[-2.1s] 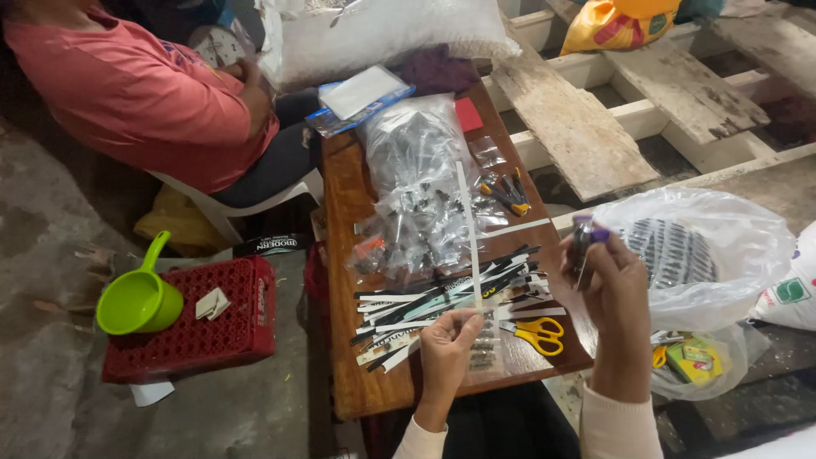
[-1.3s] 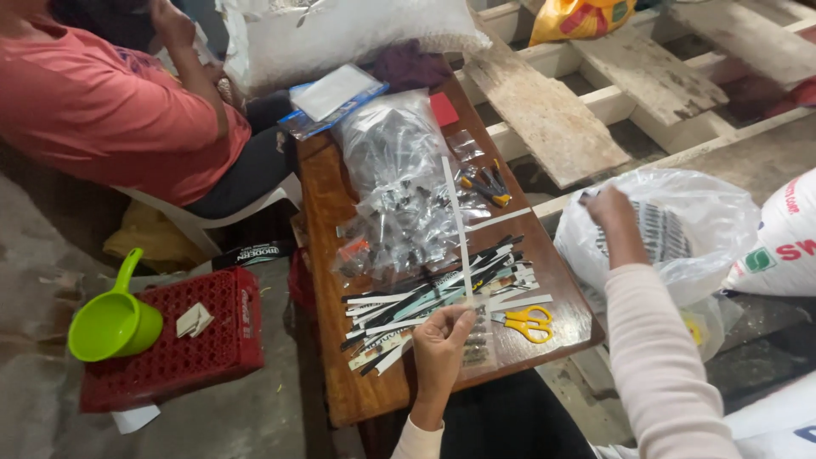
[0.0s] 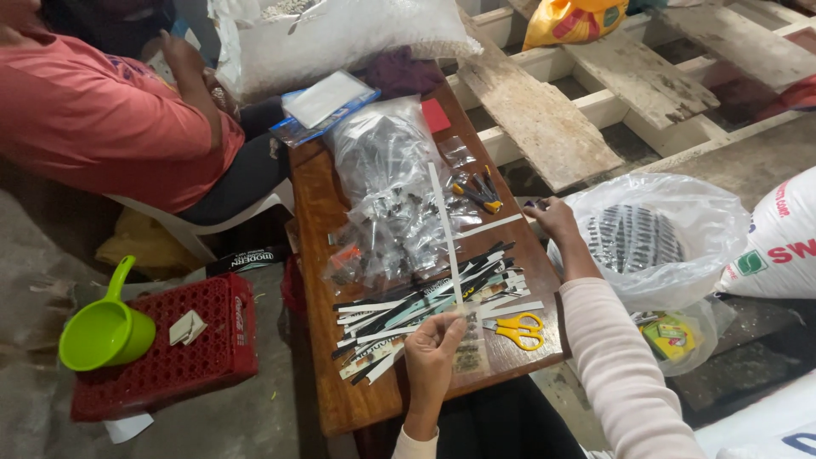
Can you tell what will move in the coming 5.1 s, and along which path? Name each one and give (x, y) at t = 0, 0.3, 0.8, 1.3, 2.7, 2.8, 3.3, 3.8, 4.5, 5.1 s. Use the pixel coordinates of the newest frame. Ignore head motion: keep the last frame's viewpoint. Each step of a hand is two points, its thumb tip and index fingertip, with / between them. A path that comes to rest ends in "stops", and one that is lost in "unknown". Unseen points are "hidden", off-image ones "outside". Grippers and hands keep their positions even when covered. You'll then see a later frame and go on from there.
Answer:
purple and metal stapler: (535, 210) (668, 141) (643, 127) (625, 117) (491, 318) (489, 321) (483, 319) (480, 320) (539, 278) (518, 279)
white cardboard strip with stapled packets: (455, 280) (456, 278) (458, 274) (461, 285) (471, 284) (474, 285) (483, 284) (499, 287) (469, 284) (465, 281)
left hand: (463, 321)/(465, 320) (462, 321)/(464, 319) (464, 321)/(466, 321) (463, 321)/(465, 326) (467, 320)/(466, 313) (467, 322)/(468, 314) (465, 325)/(466, 318) (462, 324)/(465, 317) (464, 324)/(464, 316) (452, 336)/(453, 332)
right hand: (523, 209)/(543, 202) (647, 145)/(660, 138) (785, 382)/(806, 384) (625, 136)/(639, 123) (476, 337)/(468, 295) (474, 342)/(468, 302) (465, 335)/(465, 307) (464, 332)/(464, 305) (517, 293)/(523, 264) (478, 276)/(502, 242)

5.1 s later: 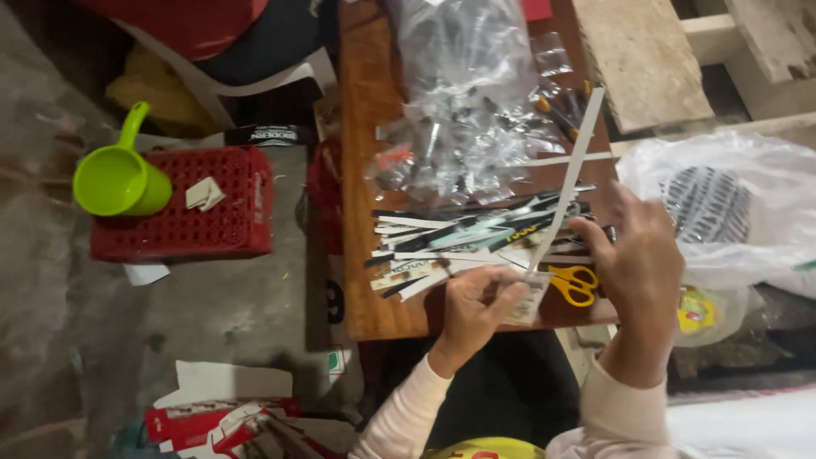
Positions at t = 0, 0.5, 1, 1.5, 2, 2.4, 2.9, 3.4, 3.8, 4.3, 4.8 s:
white cardboard strip with stapled packets: (556, 227) (540, 229) (492, 236) (501, 231) (510, 227) (508, 229) (504, 223) (519, 222) (527, 223) (536, 221) (535, 217)
small clear packet of dark bits: hidden (417, 195) (489, 213) (546, 243) (550, 256) (547, 258) (533, 257) (548, 259) (530, 258) stops
left hand: (523, 286)/(524, 281) (512, 290)/(510, 281) (502, 288)/(499, 282) (528, 290)/(529, 287) (530, 287)/(522, 286) (526, 283)/(521, 279) (530, 279)/(522, 281) (529, 267)/(526, 265) (531, 272)/(527, 267) (533, 268)/(530, 266) (529, 266)/(533, 255)
right hand: (569, 223)/(610, 187) (426, 192)/(416, 182) (515, 211)/(513, 196) (562, 239)/(564, 211) (559, 247)/(545, 233) (561, 264)/(545, 251) (551, 268)/(537, 246) (570, 245)/(570, 244) (538, 240)/(543, 245) stops

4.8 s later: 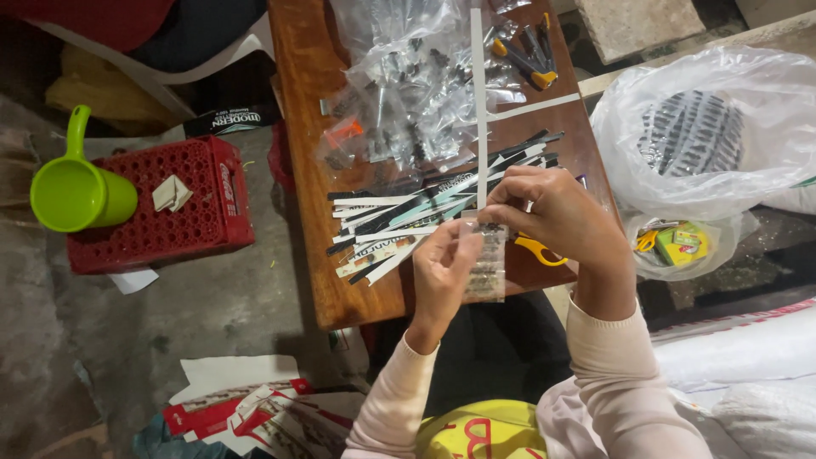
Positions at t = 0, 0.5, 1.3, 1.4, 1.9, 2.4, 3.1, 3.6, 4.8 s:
purple and metal stapler: (580, 182) (580, 182) (580, 182) (580, 182) (580, 182) (590, 197) (553, 204) (508, 246) (509, 244)
white cardboard strip with stapled packets: (482, 182) (478, 185) (477, 188) (477, 190) (484, 192) (486, 187) (487, 191) (492, 193) (525, 200)
left hand: (480, 237)/(485, 223) (481, 233)/(479, 234) (484, 232)/(480, 236) stops
right hand: (486, 211)/(490, 215) (478, 219)/(483, 219) (495, 207)/(493, 206) (492, 211)/(492, 208) (478, 221)/(491, 227) (576, 206)/(608, 177) (551, 232)/(549, 174) (484, 271)/(483, 220) (482, 269)/(488, 231)

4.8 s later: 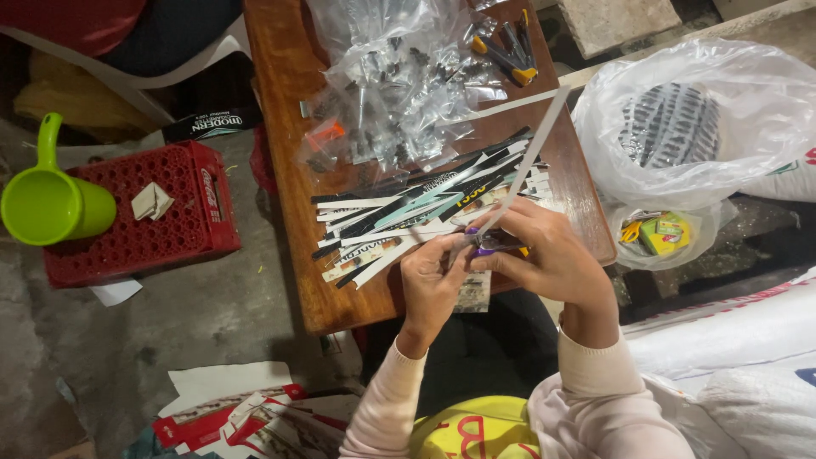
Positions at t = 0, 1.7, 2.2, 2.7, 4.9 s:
white cardboard strip with stapled packets: (510, 198) (462, 201) (450, 207) (454, 205) (551, 355)
left hand: (469, 246)/(471, 239) (484, 248)/(477, 249) (476, 253)/(469, 253) (480, 250)/(473, 249) (549, 349)/(549, 344)

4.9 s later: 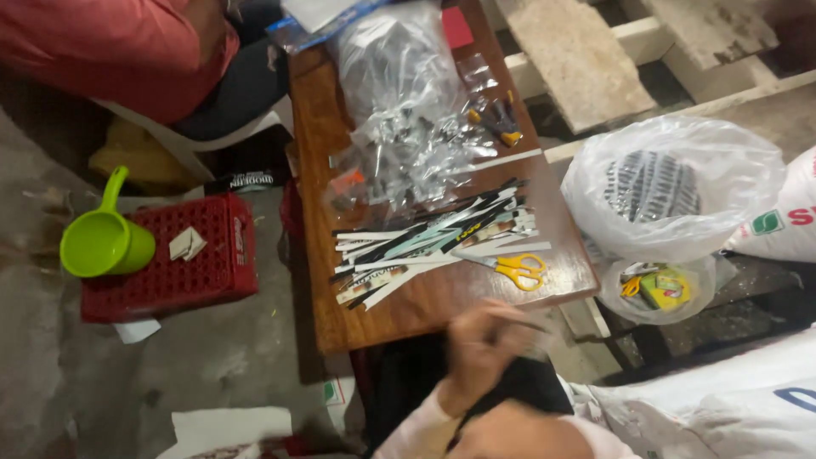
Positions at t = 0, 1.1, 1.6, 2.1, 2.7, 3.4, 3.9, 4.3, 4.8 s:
white cardboard strip with stapled packets: (525, 331) (282, 277) (282, 264) (305, 245) (401, 224) (412, 222) stops
small clear packet of dark bits: hidden hidden (351, 210) (389, 208) (435, 227) (425, 246) (421, 249) (421, 249) (417, 257)
left hand: (523, 325)/(524, 325) (328, 288)/(324, 284) (331, 280)/(331, 287) (352, 272)/(350, 280) (416, 262)/(412, 270) (421, 261)/(419, 263) (424, 260)/(420, 268) (416, 260)/(422, 262) (421, 256)/(417, 249)
right hand: (475, 451)/(479, 453) (378, 223)/(355, 219) (362, 223)/(355, 217) (390, 200)/(393, 198) (450, 222)/(446, 216) (432, 237)/(428, 232) (418, 241)/(424, 234) (416, 240)/(420, 227) (417, 243)/(420, 234)

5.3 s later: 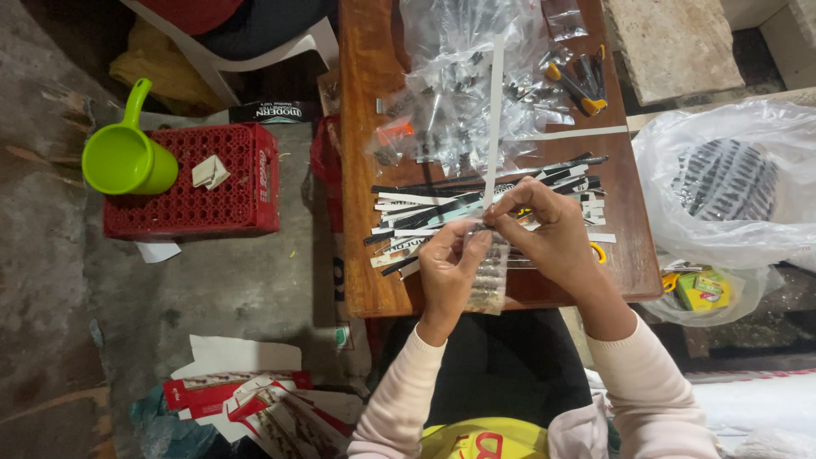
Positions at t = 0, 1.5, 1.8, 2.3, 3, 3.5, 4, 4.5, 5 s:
purple and metal stapler: (520, 260) (520, 260) (520, 260) (520, 260) (521, 258) (542, 250) (535, 215) stops
right hand: (490, 218)/(495, 213) (490, 219)/(494, 221) (490, 220)/(494, 223) (491, 219)/(493, 220) (523, 274)/(522, 245) (543, 265)/(553, 236) (517, 233)/(527, 182) stops

